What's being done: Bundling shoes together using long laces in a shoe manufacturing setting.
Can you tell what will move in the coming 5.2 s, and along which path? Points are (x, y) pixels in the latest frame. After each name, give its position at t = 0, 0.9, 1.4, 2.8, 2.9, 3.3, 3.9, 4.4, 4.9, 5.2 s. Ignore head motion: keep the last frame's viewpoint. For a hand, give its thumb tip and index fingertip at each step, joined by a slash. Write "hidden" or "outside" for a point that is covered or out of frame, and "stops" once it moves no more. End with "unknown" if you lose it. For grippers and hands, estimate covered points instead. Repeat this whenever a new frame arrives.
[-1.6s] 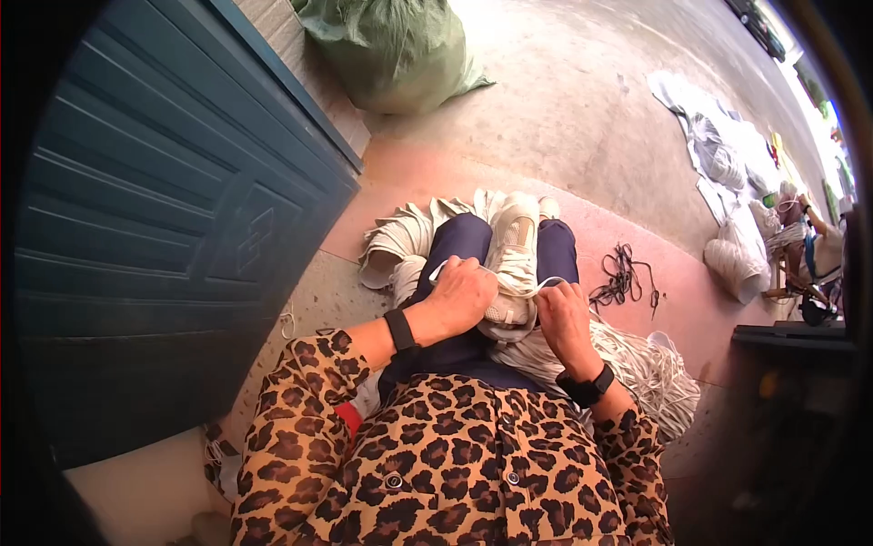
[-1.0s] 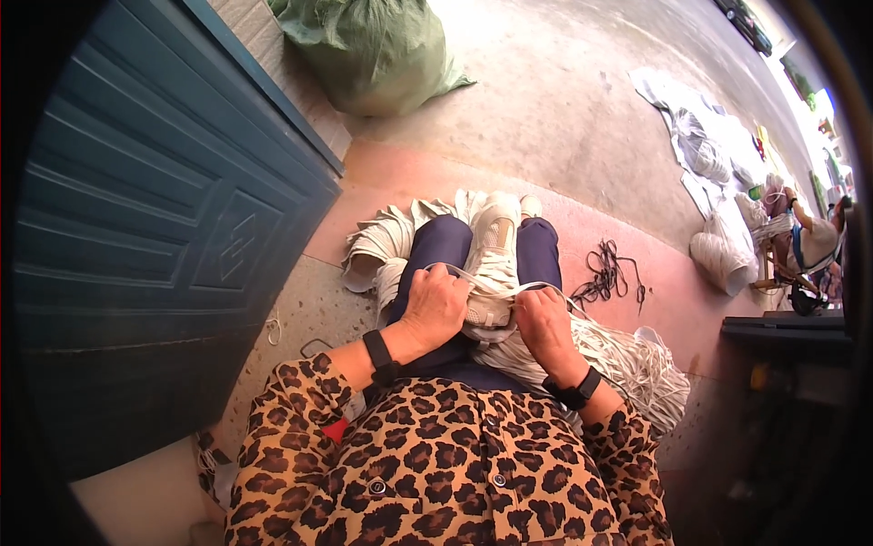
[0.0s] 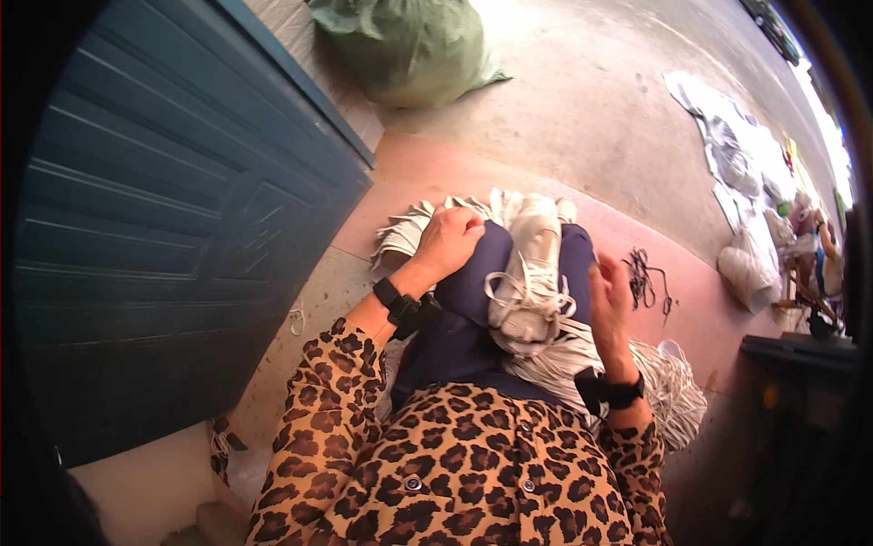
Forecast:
white shoe upper: hidden (413, 295) (415, 244) (453, 254) (454, 253) (451, 248) (385, 259) (436, 217) (432, 251) (435, 252)
white shoe upper: hidden hidden hidden (343, 267) (329, 258) (353, 266) (350, 272) (392, 236) (386, 251) (389, 289)
left hand: (480, 231)/(475, 227) (391, 307)/(387, 311) (388, 218)/(394, 222) (321, 249)/(322, 227) (388, 273)/(388, 233) (422, 260)/(418, 263) (335, 216)/(334, 230) (391, 256)/(373, 246) (363, 245)/(356, 235) (402, 248)/(403, 220)
right hand: (591, 272)/(595, 256) (591, 289)/(591, 284) (490, 278)/(483, 253) (488, 235)/(481, 246) (478, 231)/(476, 245) (441, 267)/(440, 247) (397, 274)/(382, 262) (435, 229)/(426, 216) (443, 255)/(432, 244) (442, 257)/(431, 245)

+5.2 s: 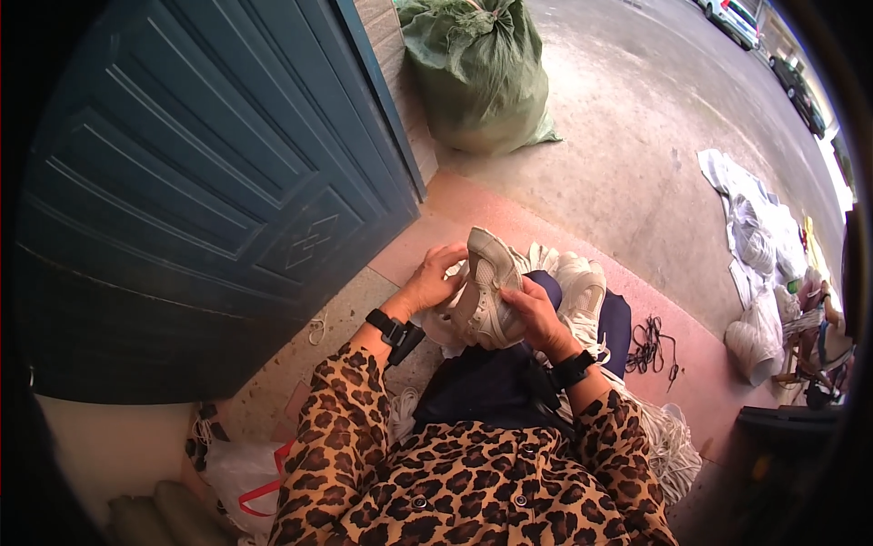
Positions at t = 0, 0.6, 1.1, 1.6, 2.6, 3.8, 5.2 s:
white shoe upper: (491, 287) (494, 288) (487, 283) (492, 279) (568, 321) (561, 329) (570, 312)
white shoe upper: (447, 311) (451, 316) (443, 308) (451, 330) (488, 291) stops
left hand: (462, 278)/(468, 253) (468, 292)/(463, 285) (451, 259)/(451, 265) (482, 281)/(463, 284) (504, 317)/(508, 306) (528, 394)/(544, 382) (560, 369)/(575, 346)
right hand: (503, 291)/(493, 279) (496, 300)/(491, 279) (490, 297)/(486, 281) (491, 293)/(490, 273) (593, 341)/(572, 321) (589, 387)/(578, 384) (572, 371)/(586, 347)

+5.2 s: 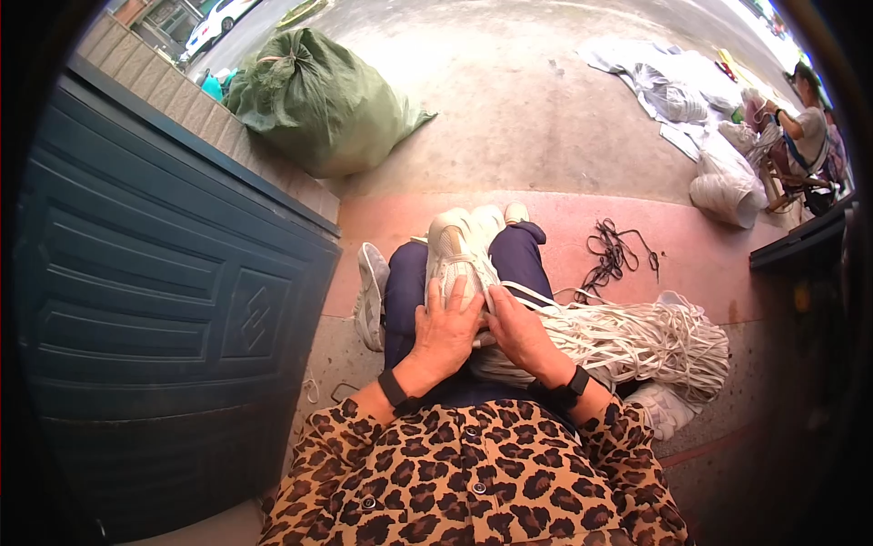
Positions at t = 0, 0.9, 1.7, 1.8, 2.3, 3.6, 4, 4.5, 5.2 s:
white shoelace: hidden hidden (501, 289) (507, 283) (624, 116) (513, 238) (459, 255) stops
left hand: (476, 323)/(477, 294) (452, 309)/(436, 298) (449, 306)/(441, 286) (448, 307)/(440, 287) (454, 300)/(449, 287) (442, 276)/(442, 273) (456, 280)/(450, 265) (457, 283)/(448, 262) unknown
right hand: (491, 319)/(493, 289) (483, 311)/(488, 282) (513, 282)/(527, 299) (519, 272)/(531, 292) (607, 168)/(606, 183) (531, 226)/(518, 222) (473, 257)/(468, 255) (477, 264)/(479, 261) (475, 268)/(473, 262)

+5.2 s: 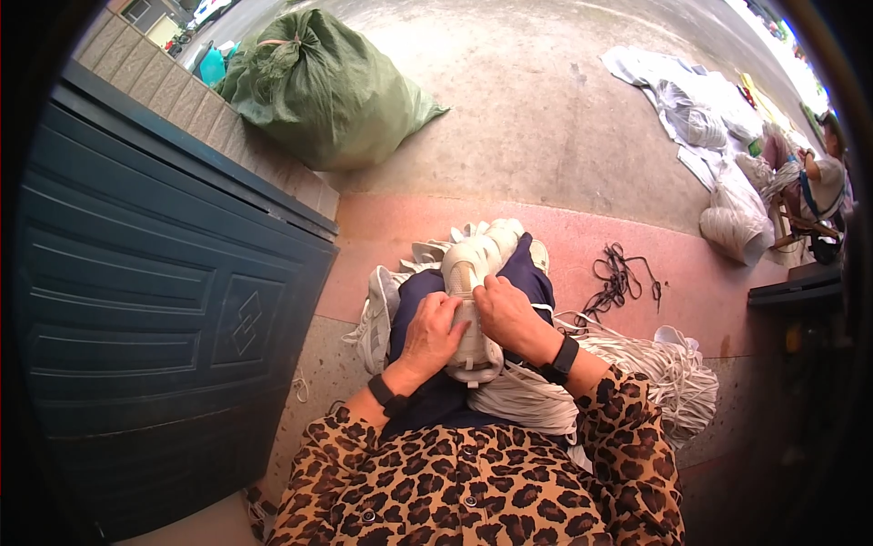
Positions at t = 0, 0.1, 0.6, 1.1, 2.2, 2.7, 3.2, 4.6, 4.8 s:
white shoe upper: (471, 314) (470, 314) (471, 314) (471, 314) (451, 309) (460, 313) (460, 313) (468, 313) (472, 315)
white shoelace: (467, 296) (465, 297) (466, 295) (466, 295) (457, 298) (478, 304) (538, 355) (470, 293) (471, 292)
right hand: (485, 309)/(484, 302) (482, 311)/(484, 301) (481, 301)/(482, 306) (481, 298)/(485, 299) (470, 309)/(472, 294) (699, 329)/(695, 327) (830, 342)/(836, 324) (481, 293)/(488, 293) (481, 292)/(488, 289)

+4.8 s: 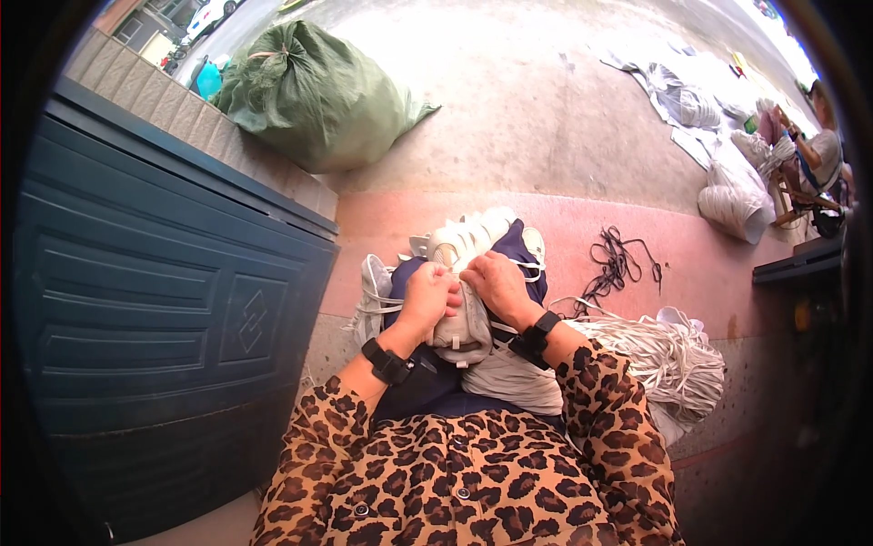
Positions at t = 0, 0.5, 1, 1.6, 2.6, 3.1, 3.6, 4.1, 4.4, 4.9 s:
left hand: (449, 275)/(452, 269) (468, 289)/(456, 289) (458, 335)/(450, 340) (437, 274)/(440, 278) (437, 290)/(442, 298) (433, 279)/(429, 282) (438, 278)/(432, 283) (445, 293)/(436, 285) (434, 293)/(432, 290) (444, 320)/(448, 306)
right hand: (467, 274)/(475, 271) (480, 293)/(476, 286) (480, 340)/(473, 331) (678, 294)/(672, 294) (482, 292)/(484, 281) (453, 270)/(464, 265) (453, 271)/(465, 265) (456, 291)/(465, 294) (444, 297)/(455, 295) (472, 345)/(484, 343)

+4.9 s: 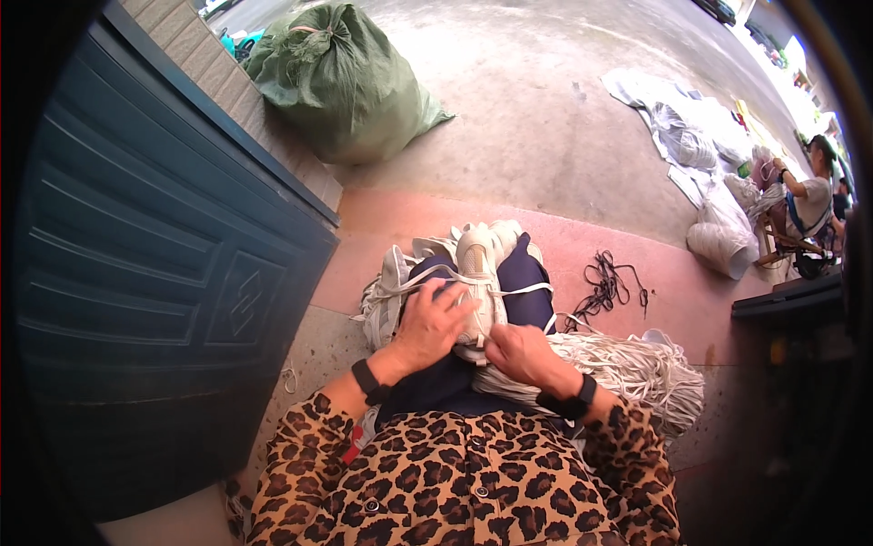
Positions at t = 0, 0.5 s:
left hand: (465, 316)/(471, 303) (525, 311)/(523, 317)
right hand: (488, 343)/(500, 342) (530, 294)/(514, 296)

